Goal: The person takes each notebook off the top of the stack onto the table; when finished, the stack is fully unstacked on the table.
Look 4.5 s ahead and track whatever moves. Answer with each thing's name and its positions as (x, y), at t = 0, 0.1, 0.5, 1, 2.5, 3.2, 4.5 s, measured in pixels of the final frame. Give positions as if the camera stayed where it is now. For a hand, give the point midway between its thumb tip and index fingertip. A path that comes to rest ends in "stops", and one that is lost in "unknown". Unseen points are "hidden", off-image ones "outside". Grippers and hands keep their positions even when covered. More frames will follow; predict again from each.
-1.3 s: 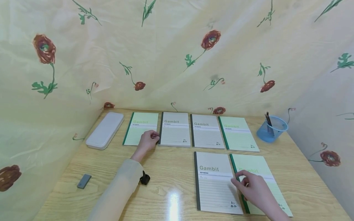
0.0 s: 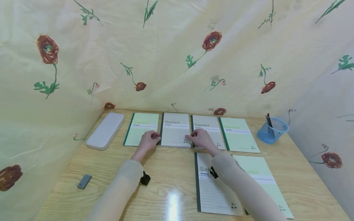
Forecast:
gray Gambit notebook: (176, 130) (176, 130) (176, 130) (176, 130) (178, 152) (174, 176) (174, 177)
right hand: (194, 138) (193, 138) (192, 138) (192, 138) (197, 159) (194, 184) (196, 190)

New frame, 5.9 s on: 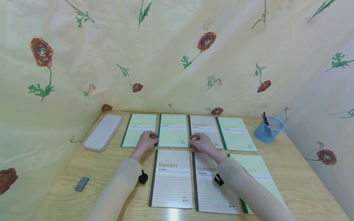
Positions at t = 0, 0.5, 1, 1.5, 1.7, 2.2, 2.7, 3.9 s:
green Gambit notebook: (173, 130) (173, 130) (173, 130) (172, 130) (172, 129) (154, 124) (128, 147) hidden
left hand: (164, 138) (167, 138) (166, 138) (165, 135) (163, 133) (145, 129) (116, 154) unknown

